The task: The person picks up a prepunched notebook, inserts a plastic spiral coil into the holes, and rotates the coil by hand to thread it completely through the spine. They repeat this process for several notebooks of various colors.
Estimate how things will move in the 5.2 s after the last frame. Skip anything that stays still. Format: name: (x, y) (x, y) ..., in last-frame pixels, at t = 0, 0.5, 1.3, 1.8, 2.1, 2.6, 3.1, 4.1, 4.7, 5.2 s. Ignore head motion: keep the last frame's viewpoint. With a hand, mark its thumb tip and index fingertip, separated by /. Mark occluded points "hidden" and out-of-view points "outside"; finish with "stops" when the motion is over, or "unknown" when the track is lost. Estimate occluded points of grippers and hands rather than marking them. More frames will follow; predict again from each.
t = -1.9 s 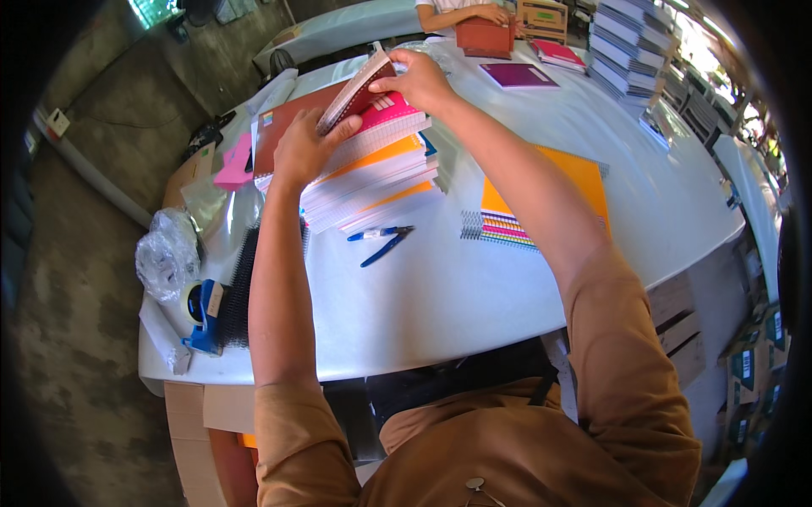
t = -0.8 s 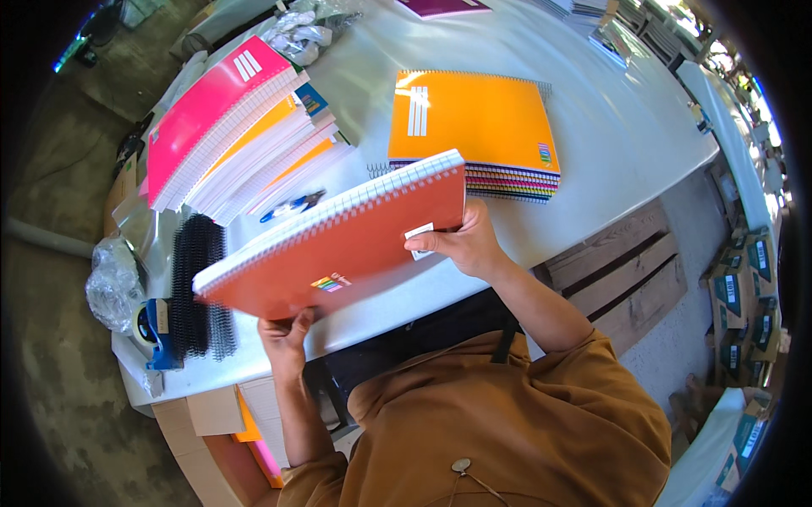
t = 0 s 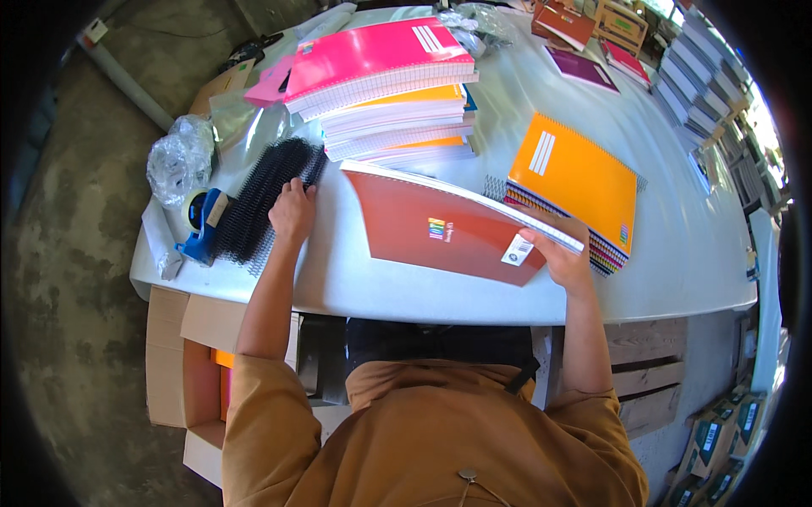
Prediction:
brown notebook: (457, 226) (470, 233) (469, 232) (466, 243) (463, 241) (458, 252) (450, 259) (454, 281) (452, 281) (443, 257)
black spiral coil: hidden (280, 202) (352, 178) (313, 189) (339, 181) (350, 195) (333, 195) (326, 218) (331, 220) (353, 186)
left hand: (310, 189)/(294, 183) (271, 164)/(277, 164) (346, 170)/(347, 196) (348, 197)/(341, 175) (357, 170)/(363, 143) (346, 202)/(349, 179) (379, 222)/(325, 142) (427, 323)/(404, 252) (426, 346)/(414, 281) (478, 220)/(435, 201)
right hand: (523, 232)/(516, 210) (540, 241)/(542, 219) (541, 245)/(543, 224) (537, 255)/(534, 235) (532, 256)/(536, 231) (523, 281)/(517, 253) (522, 293)/(516, 265) (503, 305)/(498, 283) (492, 311)/(494, 284) (496, 274)/(491, 250)

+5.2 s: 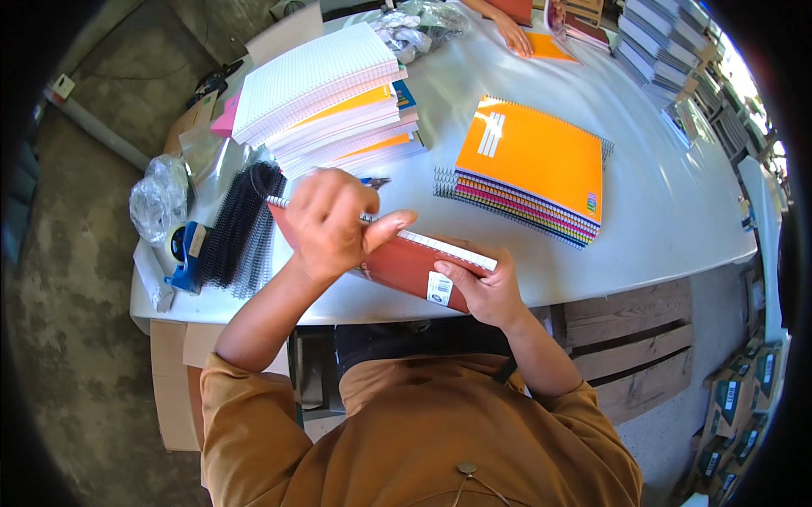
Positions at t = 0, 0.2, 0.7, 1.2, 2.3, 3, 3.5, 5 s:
brown notebook: (387, 257) (392, 255) (365, 273) (363, 255) (560, 107) (535, 150) stops
pink notebook: (311, 79) (311, 79) (311, 79) (311, 79) (311, 79) (311, 79) (311, 79) (318, 58)
black spiral coil: (289, 205) (308, 198) (317, 243) (337, 240) (559, 149) (526, 193) stops
left hand: (408, 216)/(365, 206) (418, 265)/(374, 199) (415, 355)/(378, 287) (460, 343)/(461, 275) (464, 116)/(483, 97) (217, 100)/(214, 98) (290, 93)/(265, 92) (266, 103)/(269, 104)
right hand: (441, 267)/(431, 244) (449, 273)/(434, 250) (421, 294)/(408, 268) (412, 291)/(403, 256) (624, 183)/(625, 167) (345, 292)/(336, 258) (345, 303)/(343, 263) (352, 268)/(344, 237)

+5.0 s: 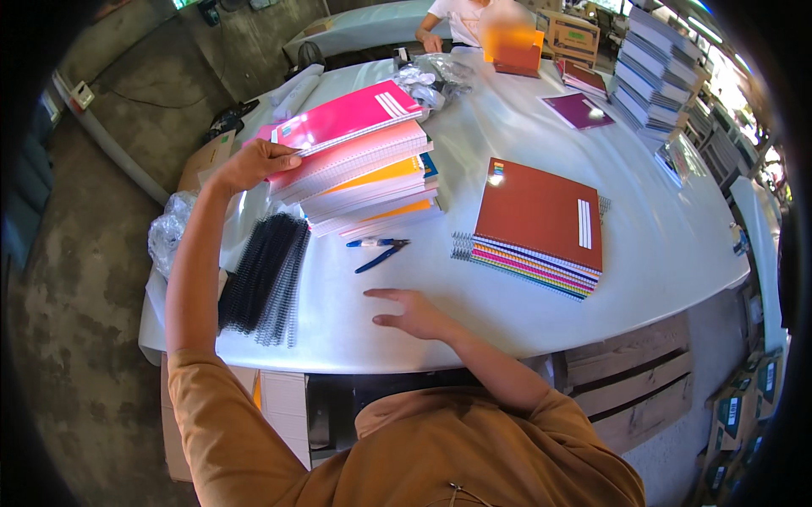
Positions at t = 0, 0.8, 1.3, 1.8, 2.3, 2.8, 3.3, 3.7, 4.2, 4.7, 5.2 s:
pink notebook: (345, 120) (409, 295) (438, 307) (463, 283) (435, 291) (421, 294) (433, 290) (437, 284) (446, 281) (443, 287) (444, 292)
blue-handled pliers: (383, 251) (383, 251) (383, 251) (307, 130) (322, 153) stops
blue and white pen: (370, 242) (370, 242) (370, 242) (279, 120) (309, 160) stops
black spiral coil: hidden hidden hidden hidden hidden hidden hidden (285, 286) (315, 250) (311, 262) (306, 274)
left hand: (297, 163)/(298, 163) (342, 318)/(318, 278) (352, 293)/(358, 275) (303, 177)/(296, 169) (376, 302)/(375, 283) (372, 314)/(368, 300) (288, 256)/(276, 262) (292, 254)/(283, 263) (313, 261)/(327, 254) (315, 242)/(318, 276) (332, 260)/(333, 261)
right hand: (376, 323)/(367, 294) (472, 305)/(494, 284) (496, 314)/(492, 299) (520, 294)/(526, 274) (498, 290)/(502, 276) (487, 295)/(483, 276) (494, 295)/(488, 275) (501, 291)/(497, 269) (508, 288)/(506, 267) (506, 294)/(504, 276) (510, 298)/(510, 283)

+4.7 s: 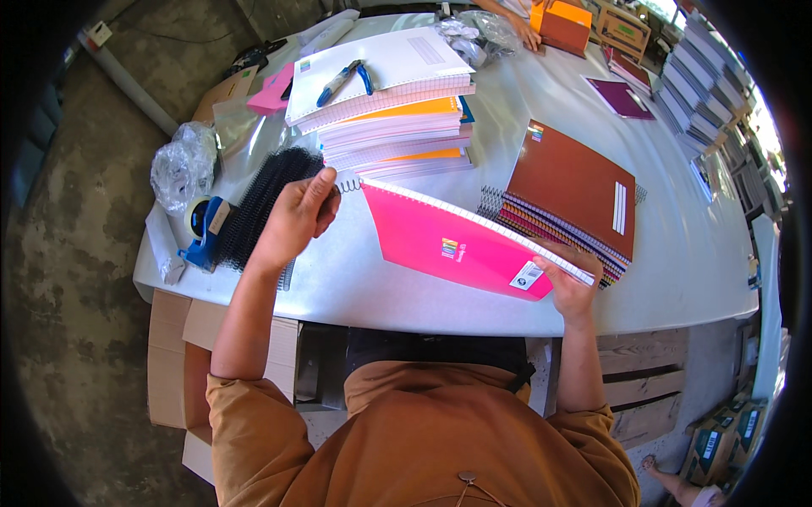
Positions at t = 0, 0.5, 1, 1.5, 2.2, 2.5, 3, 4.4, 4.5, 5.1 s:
pink notebook: (466, 243) (467, 249) (464, 250) (461, 252) (459, 256) (459, 256) (443, 278) (446, 281) (440, 276) (438, 248)
black spiral coil: (324, 193) (315, 204) (317, 200) (326, 192) (335, 195) (345, 198) (294, 202) (371, 231) (362, 211) (412, 187)
left hand: (331, 170)/(329, 210) (349, 190)/(349, 193) (350, 206)/(353, 190) (362, 197)/(362, 176) (343, 206)/(345, 187) (362, 211)/(360, 188) (390, 284)/(344, 207) (406, 300)/(344, 227) (434, 327)/(405, 244) (485, 334)/(480, 240)
right hand: (536, 262)/(537, 243) (539, 268)/(542, 252) (535, 267)/(533, 249) (532, 278)/(524, 252) (529, 285)/(519, 259) (525, 288)/(518, 262) (501, 312)/(499, 281) (489, 317)/(489, 288) (486, 314)/(486, 285) (498, 294)/(499, 259)

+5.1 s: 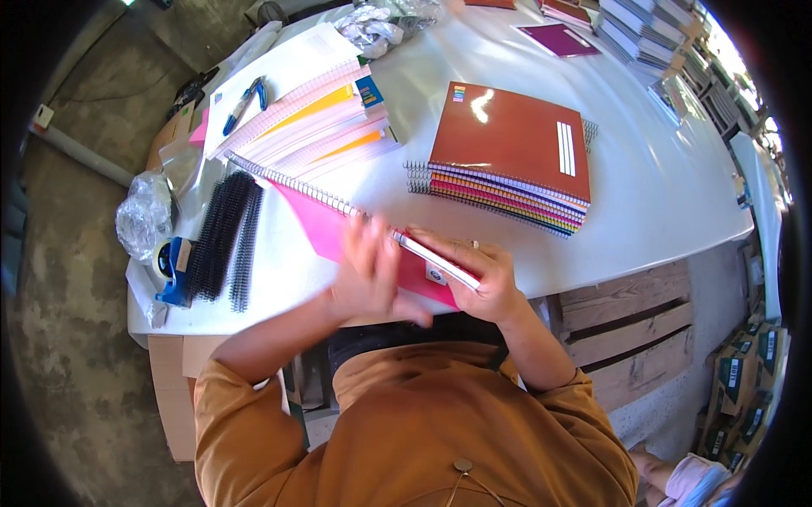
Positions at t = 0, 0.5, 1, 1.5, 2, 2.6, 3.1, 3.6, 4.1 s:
pink notebook: (355, 238) (355, 248) (355, 240) (340, 242) (411, 206) (522, 137) (520, 144) (522, 144) (515, 141)
black spiral coil: (304, 189) (373, 268) (391, 233) (352, 219) (486, 139) (543, 95) (537, 98) (532, 97) (531, 95)
left hand: (423, 315)/(374, 224) (423, 333)/(383, 240) (464, 299)/(445, 226) (447, 248)/(463, 233) (338, 166)/(245, 114) (522, 172)/(524, 155) (441, 141)/(431, 157) (437, 144)/(435, 151) (400, 121)/(394, 109)
right hand: (434, 271)/(417, 236) (410, 286)/(395, 254) (411, 284)/(406, 241) (427, 253)/(423, 238) (537, 215)/(546, 163) (592, 197)/(609, 179) (587, 185)/(592, 186) (583, 187)/(593, 181) (581, 190)/(591, 182)

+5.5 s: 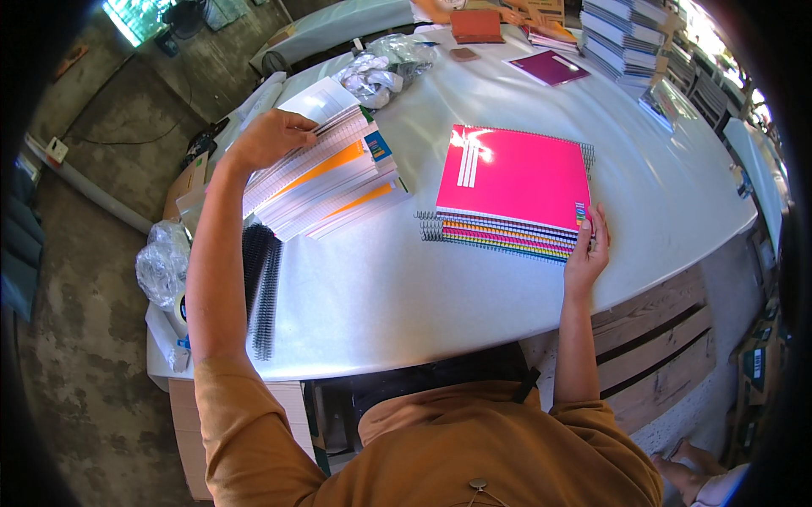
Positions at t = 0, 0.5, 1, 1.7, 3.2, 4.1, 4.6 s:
white notebook: (298, 127) (284, 132) (286, 131) (283, 121) (406, 288) (421, 276) (419, 283)
left hand: (312, 139)/(311, 127) (292, 115)/(290, 112) (298, 114)/(301, 111) (283, 116)/(288, 119) (360, 324)/(359, 305) (277, 281)/(295, 268) (290, 259)/(286, 267)
right hand: (587, 221)/(590, 207) (501, 180)/(499, 164) (321, 71)/(340, 98) (335, 92)/(337, 77) (472, 284)/(466, 252) (496, 271)/(493, 246) (493, 279)/(489, 263)

